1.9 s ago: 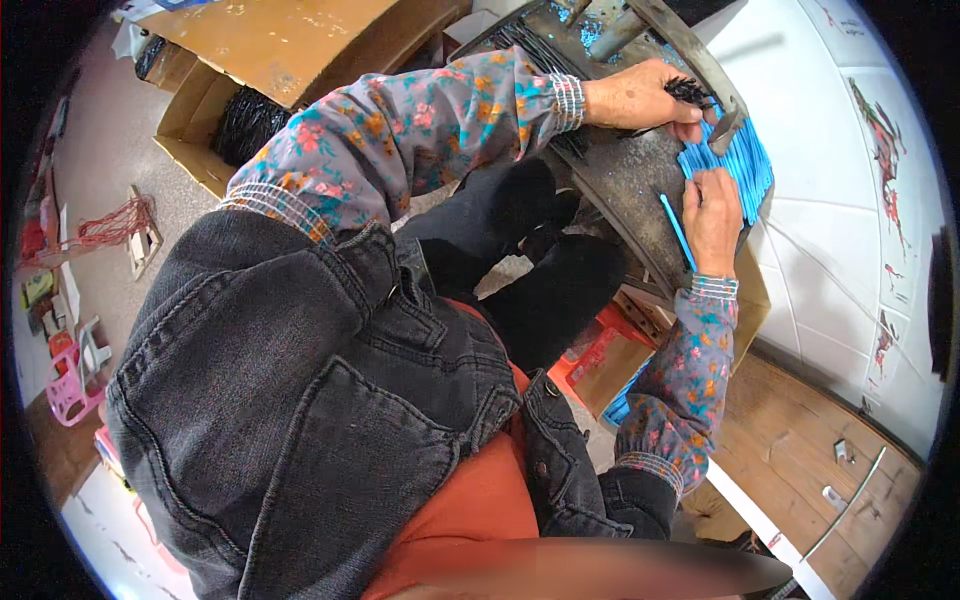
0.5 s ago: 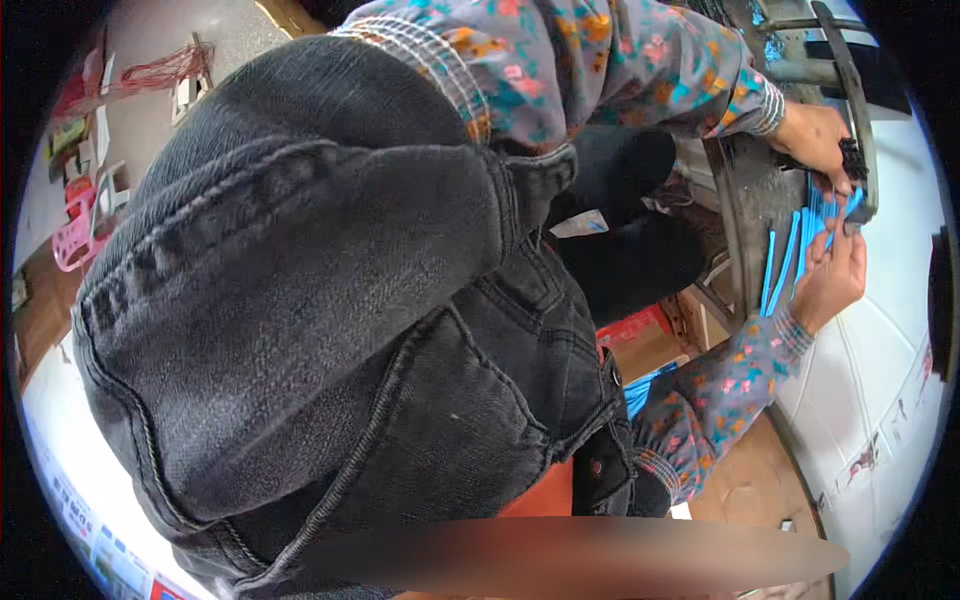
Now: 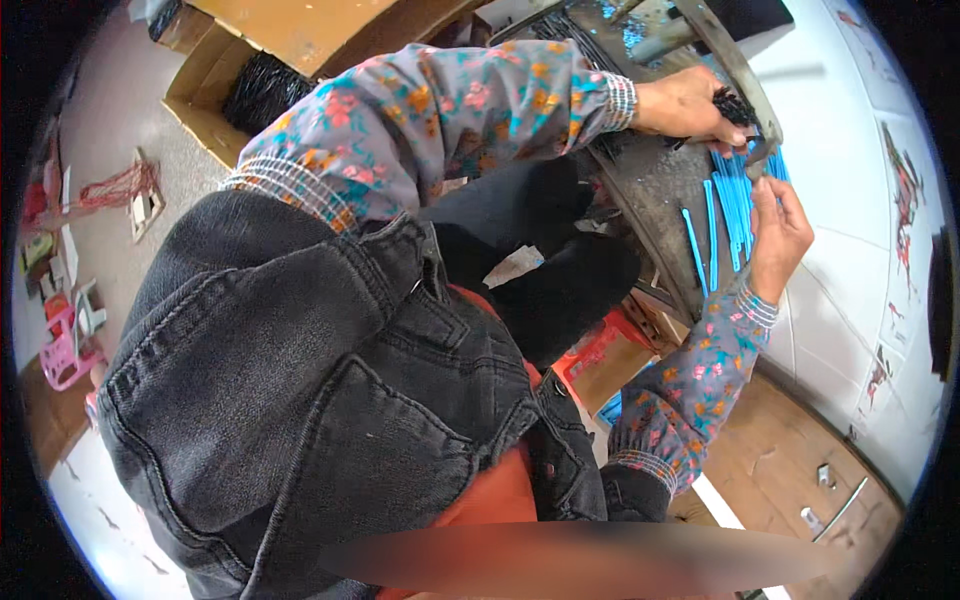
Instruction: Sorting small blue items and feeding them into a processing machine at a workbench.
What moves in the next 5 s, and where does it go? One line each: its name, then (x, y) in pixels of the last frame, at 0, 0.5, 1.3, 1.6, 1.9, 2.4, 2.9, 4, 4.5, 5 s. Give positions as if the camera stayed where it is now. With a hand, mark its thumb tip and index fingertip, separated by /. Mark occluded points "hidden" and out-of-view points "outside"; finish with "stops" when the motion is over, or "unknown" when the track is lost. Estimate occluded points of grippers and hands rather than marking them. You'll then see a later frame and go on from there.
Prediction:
right hand: (765, 185)/(759, 183) (742, 197)/(749, 185) (754, 188)/(751, 192) (721, 212)/(726, 206) (754, 180)/(744, 183) (756, 167)/(754, 171) (718, 202)/(723, 202) (717, 185)/(722, 182) (748, 169)/(739, 168) (740, 212)/(740, 214)

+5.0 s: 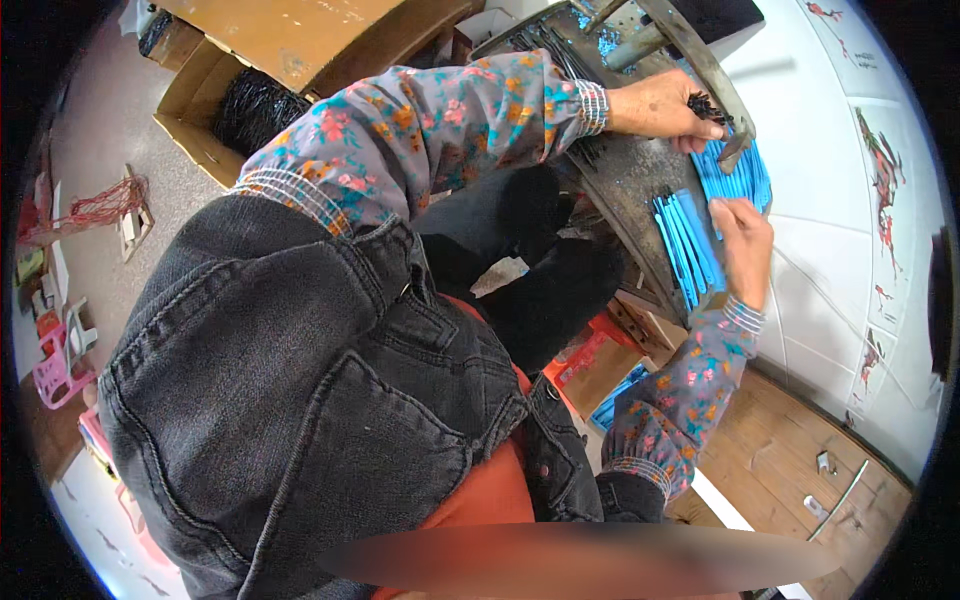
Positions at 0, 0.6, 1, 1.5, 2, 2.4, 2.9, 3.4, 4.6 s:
bundle of thin black rods: (702, 108) (690, 106) (691, 107) (690, 111) (692, 98) (691, 97) (691, 100) (695, 106) (656, 145)
blue plastic tube: hidden hidden hidden hidden hidden (717, 141) (715, 138) hidden (702, 176)
left hand: (718, 141)/(710, 142) (707, 140)/(713, 140) (708, 134)/(696, 130) (706, 140)/(706, 138) (715, 132)/(721, 132) (710, 129)/(708, 128) (709, 132)/(706, 133) (711, 138)/(711, 139) (696, 147)/(710, 149)
right hand: (718, 208)/(718, 209) (726, 177)/(719, 186) (731, 176)/(730, 186) (701, 203)/(707, 203) (704, 199)/(705, 194) (725, 164)/(717, 163) (726, 167)/(726, 169) (721, 196)/(719, 200) (679, 176)/(685, 174)

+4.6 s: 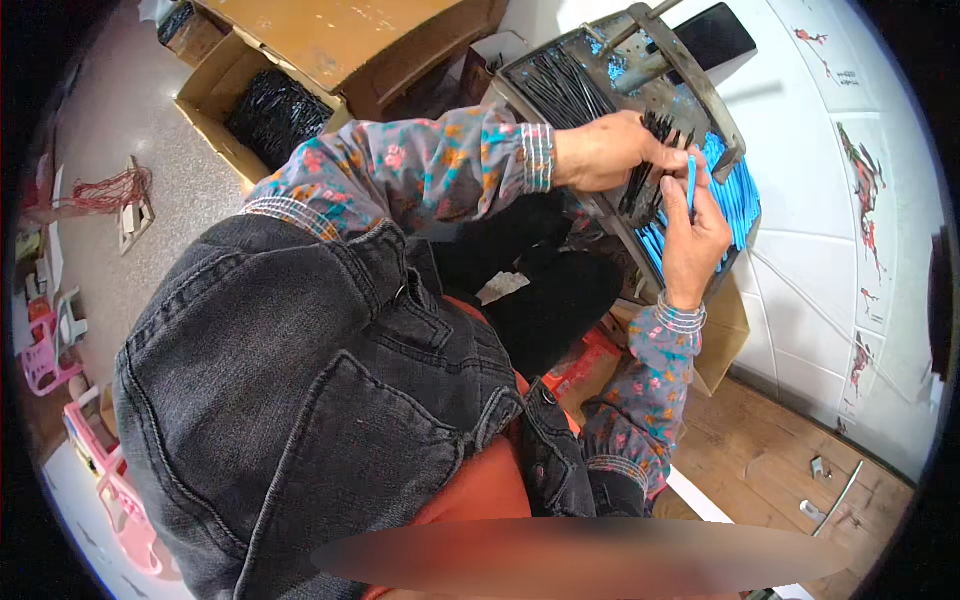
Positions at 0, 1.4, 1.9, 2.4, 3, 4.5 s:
bundle of thin black rods: (650, 157) (609, 189) (625, 111) outside (692, 131) (692, 119)
blue plastic tube: (691, 186) (705, 222) (661, 218) outside hidden hidden
left hand: (686, 160)/(699, 162) (654, 131)/(647, 143) (665, 121)/(662, 147) outside (710, 152)/(709, 152) (707, 150)/(707, 150)
right hand: (670, 186)/(675, 185) (683, 213)/(672, 217) (670, 190)/(640, 197) (659, 199)/(649, 185) (688, 216)/(694, 207) (697, 208)/(702, 202)

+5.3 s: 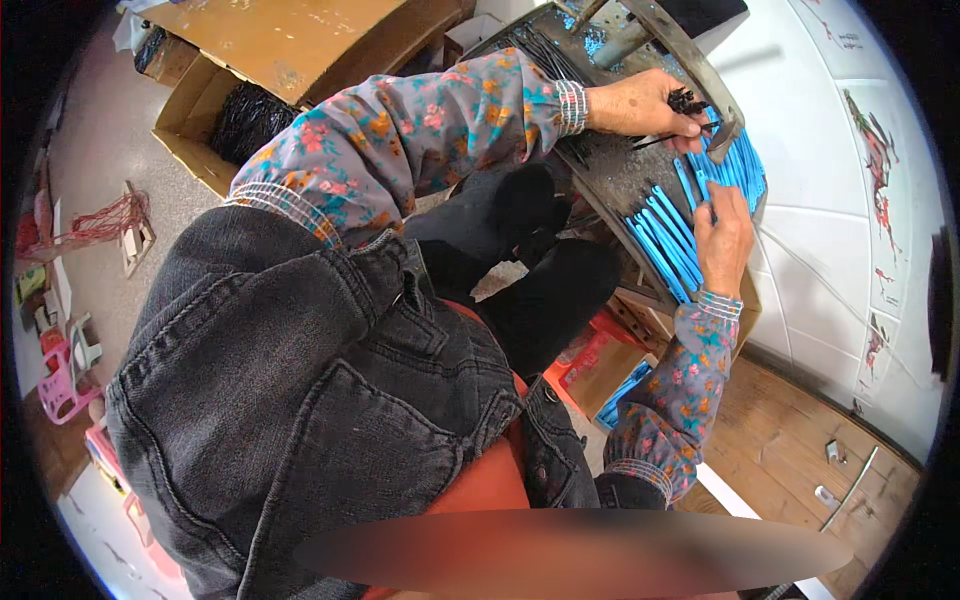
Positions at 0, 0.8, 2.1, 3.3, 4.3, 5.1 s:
right hand: (709, 204)/(712, 188) (689, 188)/(693, 183) (721, 160)/(715, 163) (680, 216)/(683, 213) (688, 209)/(692, 210) (687, 200)/(696, 194)

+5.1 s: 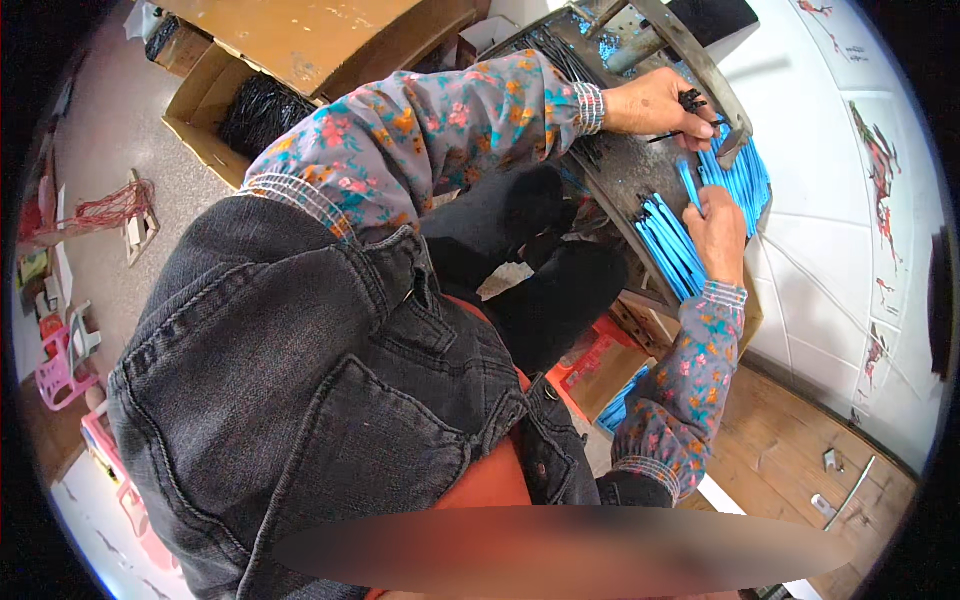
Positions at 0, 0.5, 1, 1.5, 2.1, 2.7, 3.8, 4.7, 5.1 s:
right hand: (694, 205)/(703, 199) (724, 175)/(722, 176) (725, 206)/(723, 207) (713, 203)/(715, 189) (731, 168)/(729, 168) (727, 189)/(728, 184) (706, 179)/(716, 171) (716, 179)/(722, 181) (692, 180)/(696, 179)

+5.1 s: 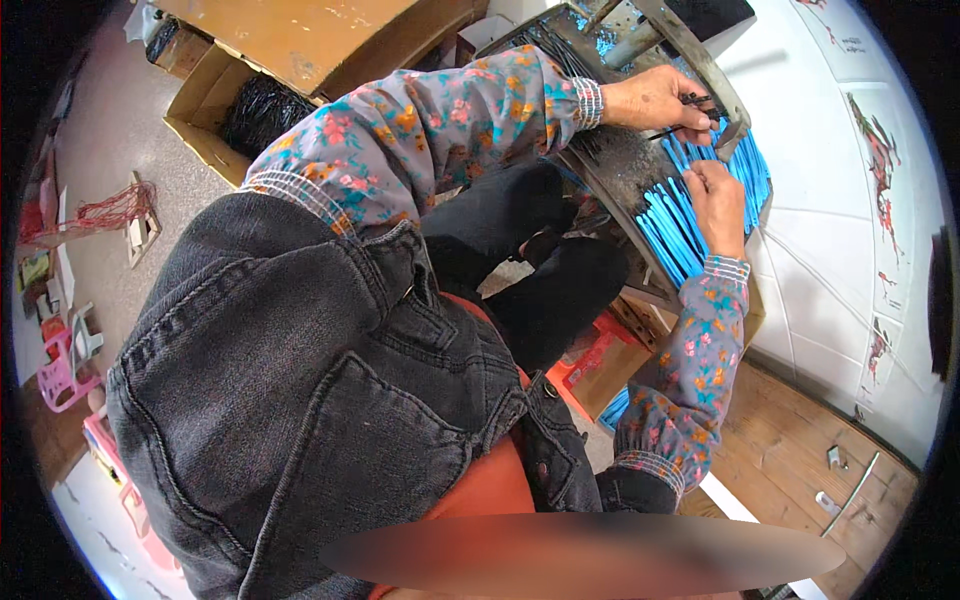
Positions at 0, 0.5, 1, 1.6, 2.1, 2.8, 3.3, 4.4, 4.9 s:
left hand: (708, 127)/(711, 129) (712, 124)/(716, 129) (710, 123)/(710, 128) (699, 116)/(701, 120) (709, 125)/(707, 132) (700, 124)/(710, 130) (705, 120)/(713, 122) (705, 122)/(712, 119) (699, 163)/(707, 123)
right hand: (691, 174)/(695, 173) (729, 155)/(720, 150) (705, 180)/(704, 177) (710, 170)/(714, 169) (736, 168)/(732, 170) (707, 192)/(712, 189) (726, 156)/(723, 155) (724, 153)/(715, 149) (727, 190)/(726, 188)

